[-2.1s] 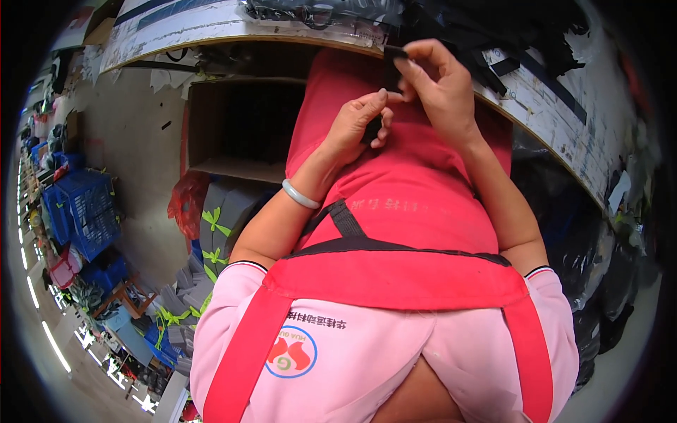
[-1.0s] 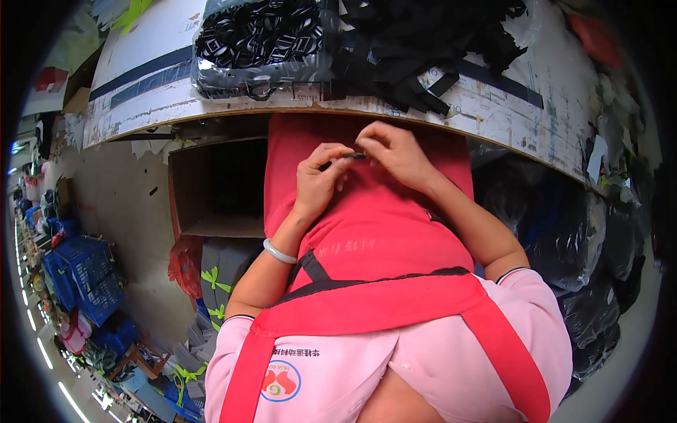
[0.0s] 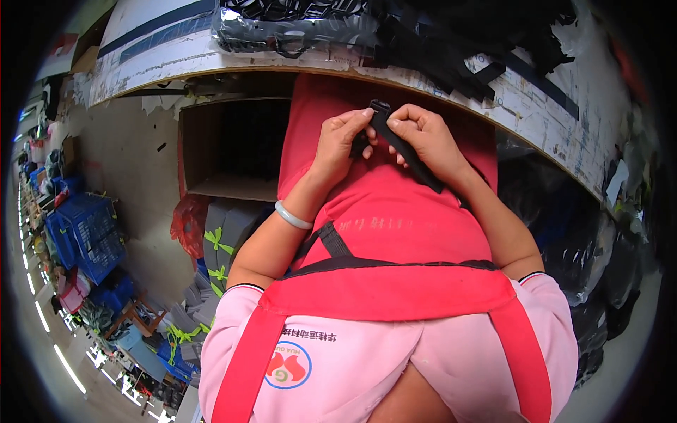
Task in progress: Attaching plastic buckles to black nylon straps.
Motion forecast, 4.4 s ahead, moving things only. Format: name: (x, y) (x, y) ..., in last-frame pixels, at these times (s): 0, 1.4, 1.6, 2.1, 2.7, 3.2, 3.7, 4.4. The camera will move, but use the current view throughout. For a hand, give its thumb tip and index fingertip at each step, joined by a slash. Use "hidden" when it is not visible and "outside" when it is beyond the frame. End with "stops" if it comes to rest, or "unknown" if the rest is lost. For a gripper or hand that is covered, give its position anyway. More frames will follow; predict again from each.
black plastic buckle: (380, 107) (385, 111) (387, 113) (385, 118) (386, 116) (393, 125) (396, 128) (264, 124)
black nylon strap: (407, 153) (415, 143) (413, 143) (395, 128) (393, 135) (389, 131) (393, 129) (249, 131)
left hand: (366, 110)/(377, 121) (382, 129)/(385, 116) (382, 131)/(386, 118) (378, 114)/(386, 118) (382, 118)/(385, 115) (386, 132)/(392, 122) (387, 136)/(396, 131) (382, 133)/(388, 121)
right hand: (393, 121)/(391, 129) (403, 111)/(399, 119) (401, 107)/(395, 116) (404, 112)/(396, 104) (393, 123)/(401, 133) (402, 117)/(397, 120) (404, 113)/(402, 113) (337, 101)/(328, 71)

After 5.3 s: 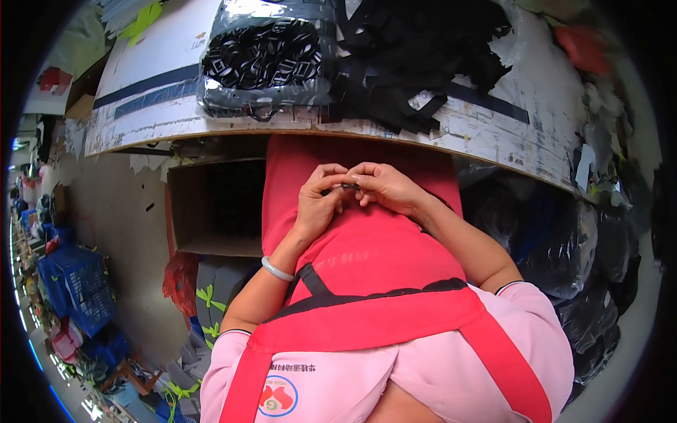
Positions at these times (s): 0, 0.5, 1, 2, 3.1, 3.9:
black plastic buckle: (349, 186) (333, 168) (332, 164) (332, 156) (341, 160) (338, 162)
black nylon strap: (432, 107) (435, 96) (433, 83) (357, 185) (356, 176) (349, 179)
left hand: (346, 187)/(352, 180) (333, 172)/(338, 167) (330, 169)/(337, 169) (330, 164)/(336, 160) (338, 172)/(338, 163) (335, 165)/(337, 161)
right hand: (357, 176)/(348, 175) (438, 109)/(434, 99) (435, 80)/(437, 75) (346, 165)/(351, 177) (351, 153)/(343, 155) (352, 169)/(359, 176)

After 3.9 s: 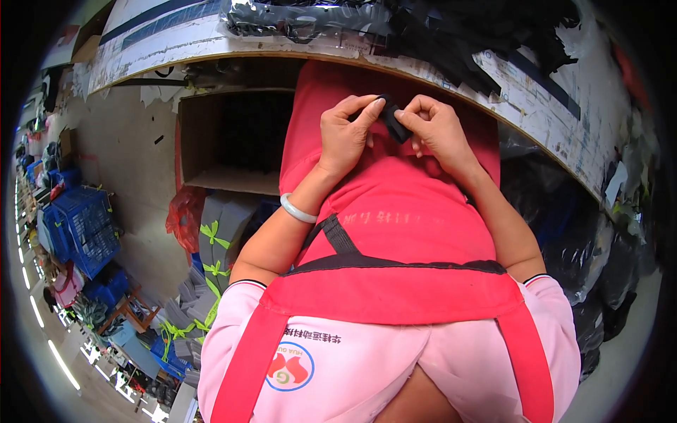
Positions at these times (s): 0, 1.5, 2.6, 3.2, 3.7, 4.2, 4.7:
black plastic buckle: (384, 103) (394, 121) hidden hidden hidden hidden hidden
black plastic buckle: hidden hidden (390, 130) (375, 118) (384, 107) (388, 111) (386, 104)
black nylon strap: hidden hidden (439, 31) (430, 45) (417, 152) (419, 140) (397, 128)
left hand: (380, 105)/(382, 102) (386, 128)/(394, 122) (390, 132)/(388, 120) (381, 122)/(380, 119) (377, 116)/(390, 117) (384, 124)/(388, 109) (380, 107)/(386, 106)
right hand: (400, 113)/(406, 123) (399, 109)/(399, 106) (443, 24)/(446, 13) (439, 38)/(435, 27) (397, 118)/(396, 134) (401, 101)/(393, 103) (402, 108)/(402, 103)

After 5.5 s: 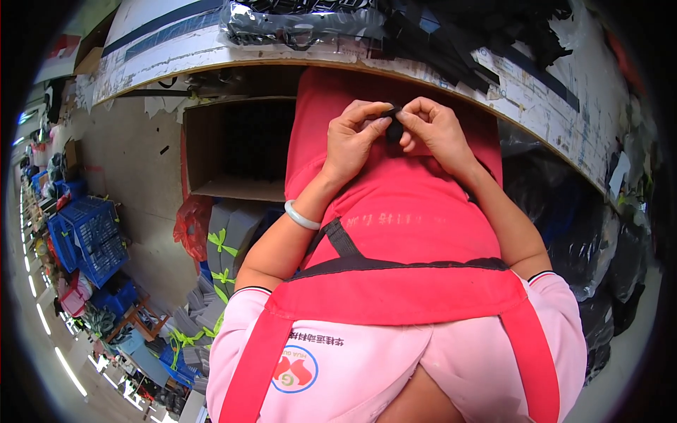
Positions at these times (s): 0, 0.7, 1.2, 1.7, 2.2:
black plastic buckle: (392, 112) (397, 124) (343, 143) hidden hidden
black nylon strap: (396, 128) (392, 130) (347, 127) hidden hidden
left hand: (386, 121)/(389, 111) (388, 130)/(395, 121) (329, 153)/(336, 143) (304, 65)/(302, 44) (299, 12)/outside
right hand: (401, 112)/(402, 121) (403, 108)/(403, 111) (387, 118)/(384, 105) (387, 141)/(382, 137) (392, 139)/(387, 136)

